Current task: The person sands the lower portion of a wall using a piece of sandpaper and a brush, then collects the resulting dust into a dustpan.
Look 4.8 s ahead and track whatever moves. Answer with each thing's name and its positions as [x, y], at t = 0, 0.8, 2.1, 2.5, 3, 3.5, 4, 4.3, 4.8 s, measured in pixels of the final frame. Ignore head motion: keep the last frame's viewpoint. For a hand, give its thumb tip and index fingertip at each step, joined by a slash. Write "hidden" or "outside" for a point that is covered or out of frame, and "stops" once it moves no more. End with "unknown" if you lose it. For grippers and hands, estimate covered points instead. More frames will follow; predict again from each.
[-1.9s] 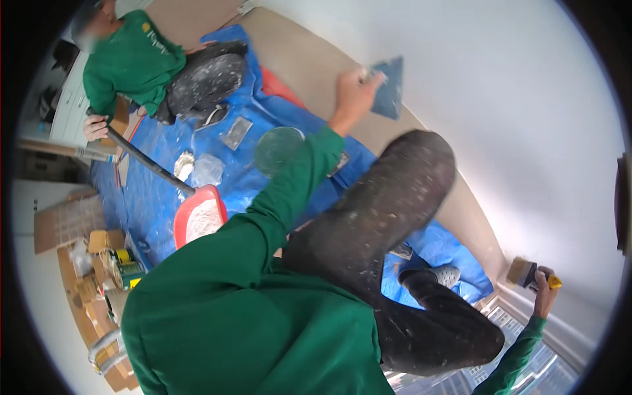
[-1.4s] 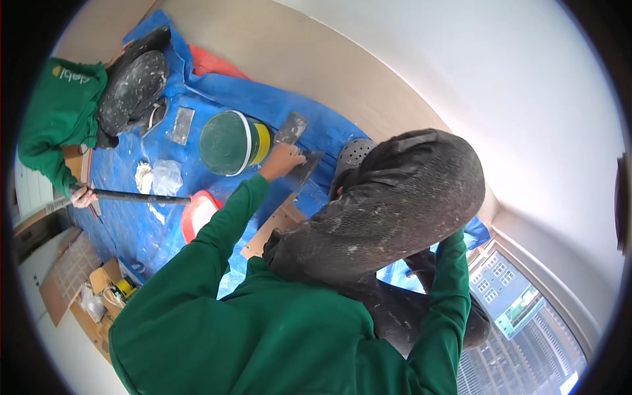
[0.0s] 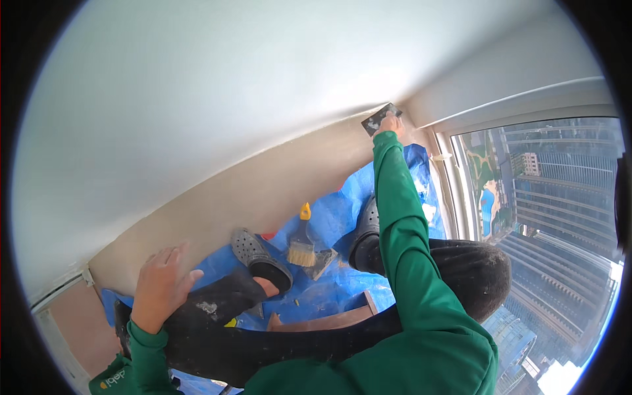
dark folded sandpaper sheet: [380, 119] [255, 153] [318, 115] [228, 189] [214, 221] [140, 217] [167, 192] [233, 157] [236, 155]
left hand: [201, 273]/[186, 240] [211, 300]/[176, 248] [118, 269]/[91, 249] [115, 248]/[112, 230] [206, 225]/[208, 218] [135, 213]/[136, 211] [141, 209]/[159, 186] [202, 173]/[226, 146] [204, 167]/[223, 142]
right hand: [390, 111]/[389, 110] [268, 146]/[265, 148] [318, 108]/[302, 107] [233, 177]/[227, 176] [222, 197]/[213, 169] [322, 166]/[311, 141] [410, 170]/[412, 145] [392, 136]/[393, 107] [394, 119]/[397, 97]

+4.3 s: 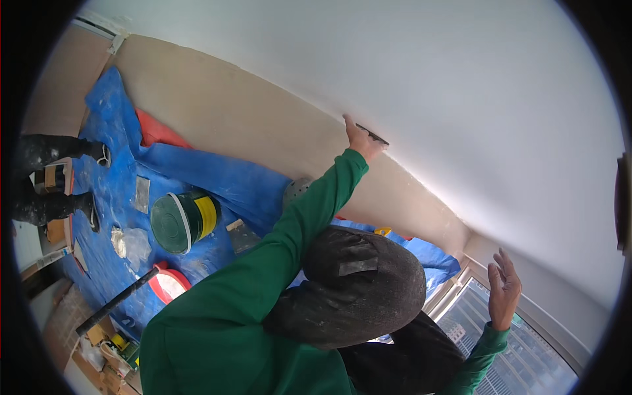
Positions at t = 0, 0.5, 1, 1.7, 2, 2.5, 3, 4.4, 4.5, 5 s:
dark folded sandpaper sheet: [371, 134] [377, 138] [369, 114] [368, 108] [377, 110] [333, 92] [399, 129] [332, 143] [359, 169] [419, 180]
left hand: [341, 112]/[372, 120] [352, 114]/[377, 117] [332, 93]/[358, 95] [333, 79]/[360, 83] [328, 68]/[352, 67] [314, 67]/[344, 71] [352, 86]/[373, 100] [326, 133]/[332, 130] [352, 159]/[360, 159] [441, 252]/[467, 175]
right hand: [495, 270]/[504, 256] [506, 266]/[511, 255] [494, 277]/[499, 268] [489, 277]/[492, 269] [489, 279]/[494, 269] [491, 275]/[494, 268] [493, 264]/[495, 254] [452, 265]/[463, 250] [387, 240]/[421, 202] [422, 180]/[417, 174]

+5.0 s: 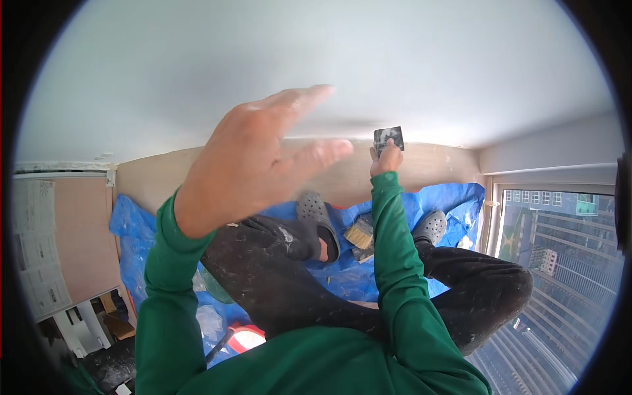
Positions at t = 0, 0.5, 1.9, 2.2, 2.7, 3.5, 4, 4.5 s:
dark folded sandpaper sheet: [389, 139] [323, 118] [358, 119] [416, 112] [574, 121] [526, 137] [548, 165] [516, 202]
left hand: [331, 162]/[320, 108] [409, 224]/[408, 183] [400, 215]/[401, 175] [346, 119]/[332, 100] [296, 129]/[299, 113] [425, 126]/[441, 120] [327, 121]/[351, 111] [381, 199]/[392, 158]
right hand: [390, 137]/[385, 136] [340, 113]/[325, 103] [359, 113]/[342, 100] [312, 148]/[316, 156] [560, 158]/[534, 160] [529, 156]/[518, 157] [535, 180]/[520, 185] [523, 193]/[509, 196]

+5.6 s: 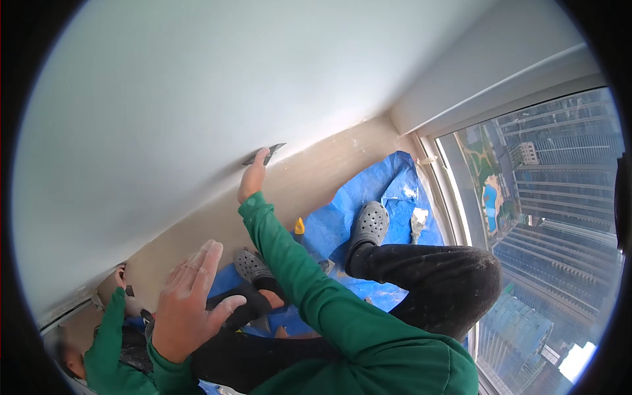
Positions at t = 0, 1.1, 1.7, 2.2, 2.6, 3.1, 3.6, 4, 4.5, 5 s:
dark folded sandpaper sheet: [264, 154] [282, 154] [223, 178] [224, 205] [217, 229] [228, 243] [219, 251] [218, 249] [440, 87] [414, 119]
left hand: [234, 303]/[210, 250] [238, 313]/[213, 258] [222, 296]/[194, 248] [219, 242]/[217, 235] [197, 244]/[206, 234] [189, 244]/[194, 228] [187, 240]/[199, 241] [216, 254]/[221, 261] [273, 324]/[259, 286] [267, 309]/[251, 265]
right hand: [269, 148]/[266, 149] [283, 148]/[279, 152] [225, 171]/[222, 175] [242, 196]/[222, 195] [230, 233]/[218, 215] [234, 240]/[233, 236] [224, 252]/[249, 258] [218, 250]/[217, 252] [445, 106]/[433, 100] [413, 135]/[405, 126]

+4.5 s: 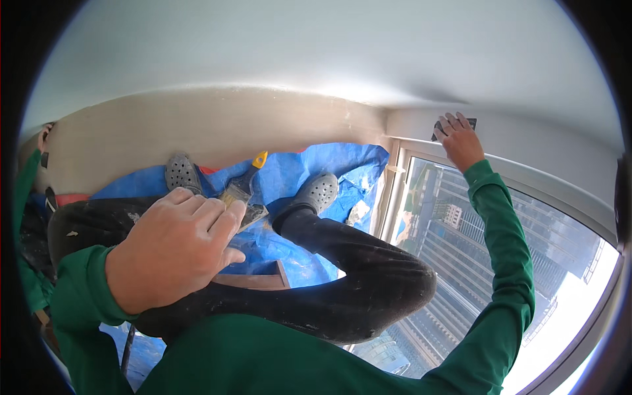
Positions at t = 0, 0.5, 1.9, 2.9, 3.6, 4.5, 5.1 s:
dark folded sandpaper sheet: [454, 128] [405, 131] [411, 119] [421, 120] [400, 125] [419, 135] [414, 169]
left hand: [230, 259]/[237, 207] [234, 239]/[243, 178] [240, 200]/[242, 135] [219, 205]/[227, 142] [211, 212]/[221, 148] [200, 218]/[210, 151] [190, 221]/[184, 153]
right hand: [448, 143]/[441, 132] [395, 142]/[393, 131] [406, 132]/[402, 121] [415, 130]/[412, 121] [386, 131]/[388, 128] [407, 146]/[408, 132] [421, 172]/[419, 164]

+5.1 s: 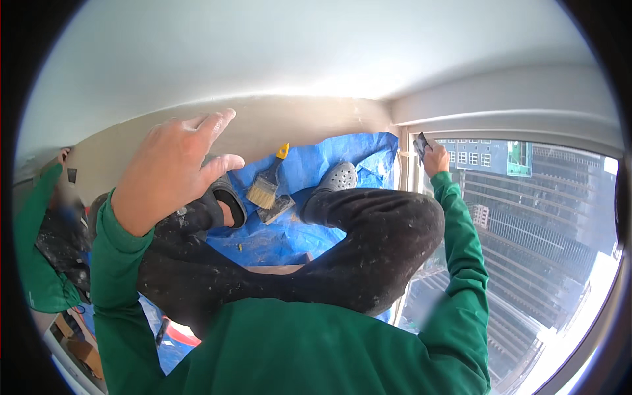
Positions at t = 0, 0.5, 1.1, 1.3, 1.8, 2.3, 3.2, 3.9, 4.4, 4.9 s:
paintbrush with yellow-tipped handle: [268, 181] [268, 181] [268, 181] [268, 181] [268, 181] [277, 171] [386, 135] [383, 140] [403, 147] [388, 132]
dark folded sandpaper sheet: [422, 146] [367, 230] [365, 196] [363, 194] hidden hidden hidden hidden hidden hidden
left hand: [226, 164]/[223, 113] [193, 166]/[186, 140] [190, 176]/[183, 155] [192, 179]/[185, 158] [220, 173]/[213, 154] [284, 172]/[270, 166] [352, 149]/[356, 115] [254, 136]/[257, 105] [242, 142]/[243, 112] [249, 148]/[250, 117]
right hand: [428, 146]/[425, 141] [377, 231]/[379, 225] [373, 204]/[375, 207] [359, 215]/[368, 219] [363, 218]/[372, 219] [489, 163]/[486, 153] [400, 130]/[391, 124] [395, 147]/[394, 145] [405, 152]/[405, 150] [384, 130]/[387, 130]

